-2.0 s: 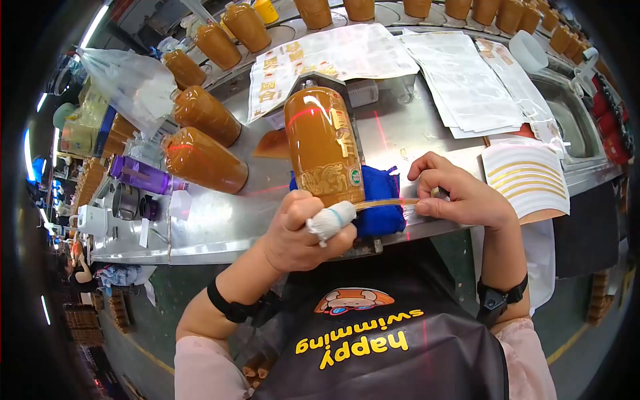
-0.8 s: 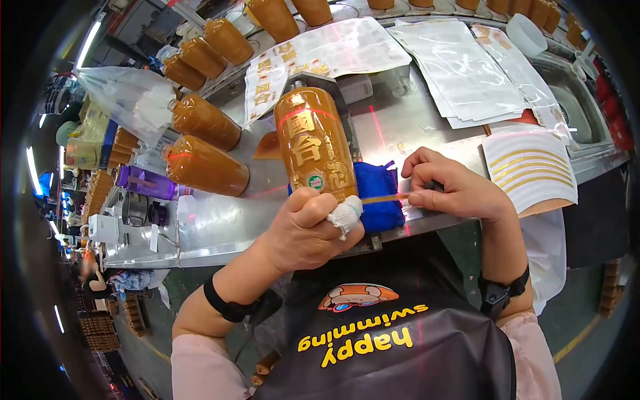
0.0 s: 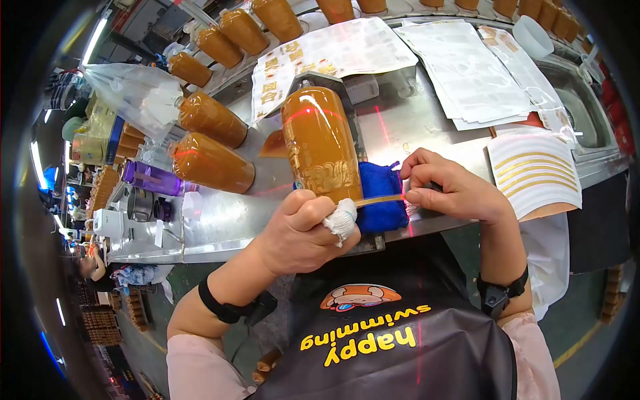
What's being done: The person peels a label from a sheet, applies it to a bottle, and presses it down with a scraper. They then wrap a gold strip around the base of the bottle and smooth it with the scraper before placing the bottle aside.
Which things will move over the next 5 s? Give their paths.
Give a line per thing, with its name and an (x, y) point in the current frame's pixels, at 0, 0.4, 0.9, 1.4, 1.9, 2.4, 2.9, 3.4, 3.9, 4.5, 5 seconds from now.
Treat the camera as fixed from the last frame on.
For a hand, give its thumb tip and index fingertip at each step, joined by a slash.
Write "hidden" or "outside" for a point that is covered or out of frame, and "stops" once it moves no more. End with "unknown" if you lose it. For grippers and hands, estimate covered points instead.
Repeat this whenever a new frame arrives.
gold decal strip: (372, 201) (371, 201) (355, 205) (361, 204) (356, 204) (365, 201) (338, 210) (331, 211) (331, 212) (342, 210) (332, 211)
green scraper with black grip: (432, 187) (428, 188) (425, 186) (419, 184) (417, 186) (412, 188) (423, 190) (407, 204) (394, 216) (385, 220) (365, 174)
left hand: (333, 234)/(349, 235) (340, 233)/(349, 230) (316, 231)/(321, 236) (336, 228)/(346, 227) (332, 233)/(340, 233) (342, 228)/(355, 222) (317, 228)/(315, 227) (330, 214)/(289, 174) (326, 216)/(291, 177) (337, 220)/(338, 199) (333, 216)/(316, 186)
right hand: (410, 202)/(416, 200) (405, 202)/(412, 200) (401, 202)/(411, 201) (395, 197)/(410, 197) (392, 202)/(400, 197) (388, 202)/(393, 194) (393, 205)/(408, 205) (374, 207)/(368, 177) (384, 203)/(378, 190) (376, 210)/(361, 190) (384, 210)/(346, 191)

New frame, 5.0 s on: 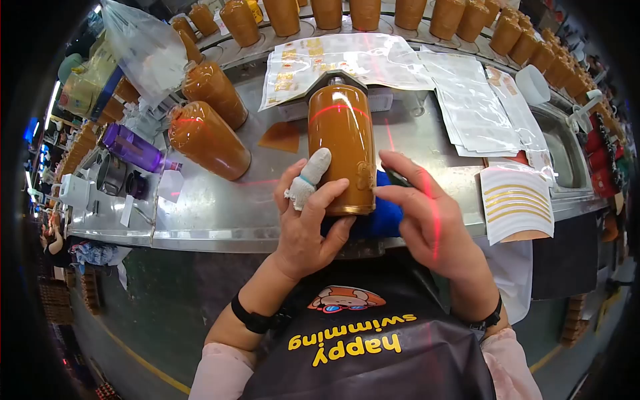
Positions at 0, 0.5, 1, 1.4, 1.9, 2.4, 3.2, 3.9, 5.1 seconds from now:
gold decal strip: (351, 210) (343, 210) (347, 210) (350, 209) (347, 209) (348, 210) (351, 210) (357, 209) (365, 207)
left hand: (346, 216)/(343, 182) (336, 211)/(318, 159) (346, 213)/(308, 155) (347, 212)/(305, 156) (348, 212)/(305, 156) (346, 213)/(306, 158) (317, 201)/(302, 159) (332, 233)/(341, 232) (345, 229)/(354, 230)
right hand: (405, 215)/(379, 191) (374, 220)/(377, 204) (380, 215)/(386, 198) (384, 209)/(388, 197) (379, 203)/(382, 199) (371, 226)/(385, 210) (385, 212)/(396, 209) (392, 202)/(400, 207) (394, 210)/(405, 209)

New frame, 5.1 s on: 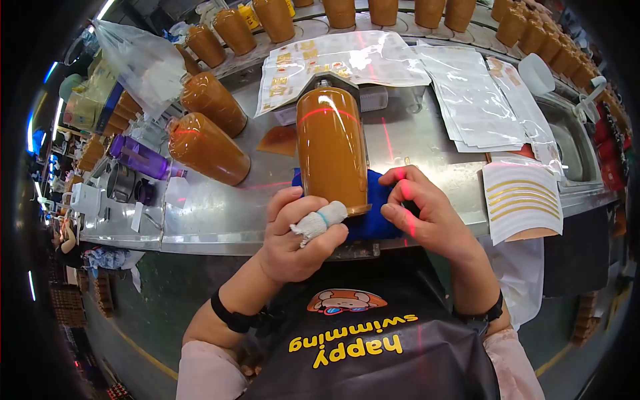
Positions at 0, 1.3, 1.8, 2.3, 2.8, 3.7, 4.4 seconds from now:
gold decal strip: (354, 210) (357, 211) (350, 212) (358, 210) (357, 211) (331, 215) (335, 214)
green scraper with black grip: hidden (413, 207) (401, 213) (397, 215) (402, 213) (364, 209) (370, 211)
left hand: (335, 232)/(342, 233) (335, 238)/(346, 239) (330, 224)/(337, 211) (342, 223)/(351, 214) (333, 227)/(346, 213) (334, 214)/(315, 172) (347, 212)/(315, 153)
right hand: (385, 212)/(396, 210) (414, 192)/(414, 168) (401, 197)/(397, 175) (393, 198)/(393, 178) (399, 198)/(399, 180) (361, 190)/(366, 176) (366, 191)/(370, 180)

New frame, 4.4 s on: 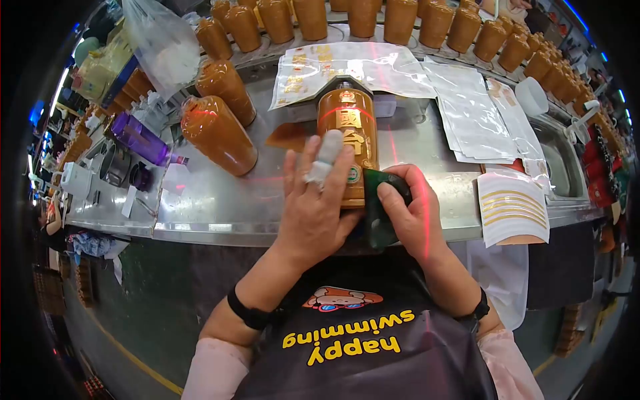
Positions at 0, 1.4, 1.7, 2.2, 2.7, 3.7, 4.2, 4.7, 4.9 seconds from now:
brown ceramic bottle: (348, 147) (336, 154) (336, 154) (343, 154) (349, 147) stops
gold decal strip: (352, 204) (337, 215) (340, 216) (352, 217) (349, 208) (366, 201) (350, 204) stops
green scraper with black grip: (383, 205) (547, 200) hidden hidden hidden hidden hidden hidden hidden
small gold character label: hidden (541, 168) (547, 150) (494, 95) (363, 131) (352, 127) stops
left hand: (360, 204)/(341, 144) (335, 207)/(297, 162) (334, 208)/(296, 162) (353, 211)/(310, 159) (352, 212)/(314, 148) (342, 221)/(361, 208) (314, 203)/(321, 196) (341, 199)/(343, 179) (364, 223)/(383, 220)
right hand: (381, 186)/(384, 177) (541, 171)/(543, 175) (548, 143)/(550, 143) (494, 97)/(496, 97) (370, 119)/(380, 112) (347, 113)/(368, 107) stops

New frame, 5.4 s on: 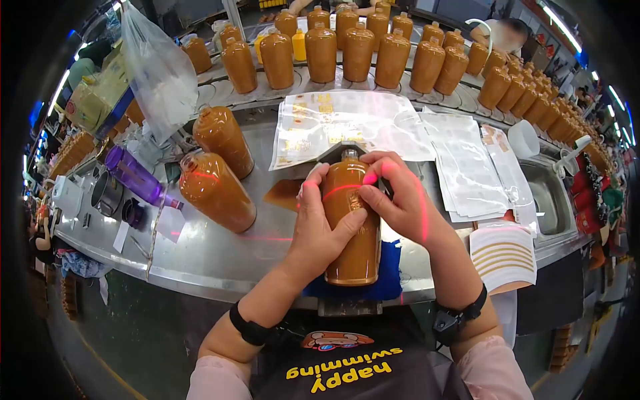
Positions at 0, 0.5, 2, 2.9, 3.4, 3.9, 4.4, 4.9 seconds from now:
green scraper with black grip: (384, 187) (393, 199) hidden (385, 209) (386, 205) (387, 203) (382, 199) (377, 195)
left hand: (361, 212)/(327, 171) (360, 207)/(327, 164) (336, 218)/(320, 181) (349, 207)/(324, 172) (353, 219)/(322, 178) (341, 198)/(325, 171) (344, 196)/(327, 169) (335, 203)/(321, 172)
right hand: (363, 191)/(370, 179) (365, 207)/(377, 186) (370, 112)/(373, 110) (368, 215)/(365, 186) (364, 234)/(357, 199) (361, 232)/(362, 190) unknown

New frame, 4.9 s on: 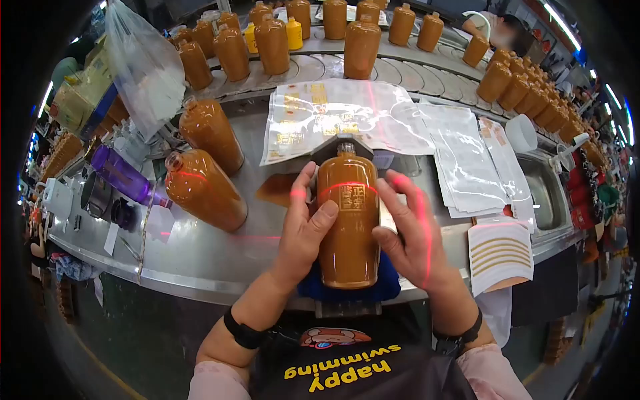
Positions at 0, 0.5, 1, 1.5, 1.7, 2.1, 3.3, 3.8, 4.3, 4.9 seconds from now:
brown ceramic bottle: (348, 220) (348, 220) (347, 220) (348, 222) (348, 222) (347, 213) (204, 397) (264, 385) (262, 384) hidden
green scraper with black grip: (378, 194) (373, 189) (347, 212) (412, 200) (397, 211) (352, 272) (269, 286) (267, 280) hidden hidden
left hand: (333, 203)/(316, 167) (345, 213)/(319, 170) (309, 225)/(303, 186) (371, 244)/(377, 194) (358, 288)/(367, 247) (308, 152)/(339, 158) (201, 394)/(197, 397) (266, 385)/(265, 390) (255, 376)/(246, 379) (196, 282)/(180, 255)
right hand: (374, 232)/(379, 184) (359, 181)/(361, 164) (344, 220)/(352, 205) (404, 184)/(408, 179) (382, 206)/(389, 196) (347, 279)/(345, 267) (251, 274)/(242, 275) (245, 262)/(230, 257) (171, 191)/(155, 168) (186, 178)/(191, 164)

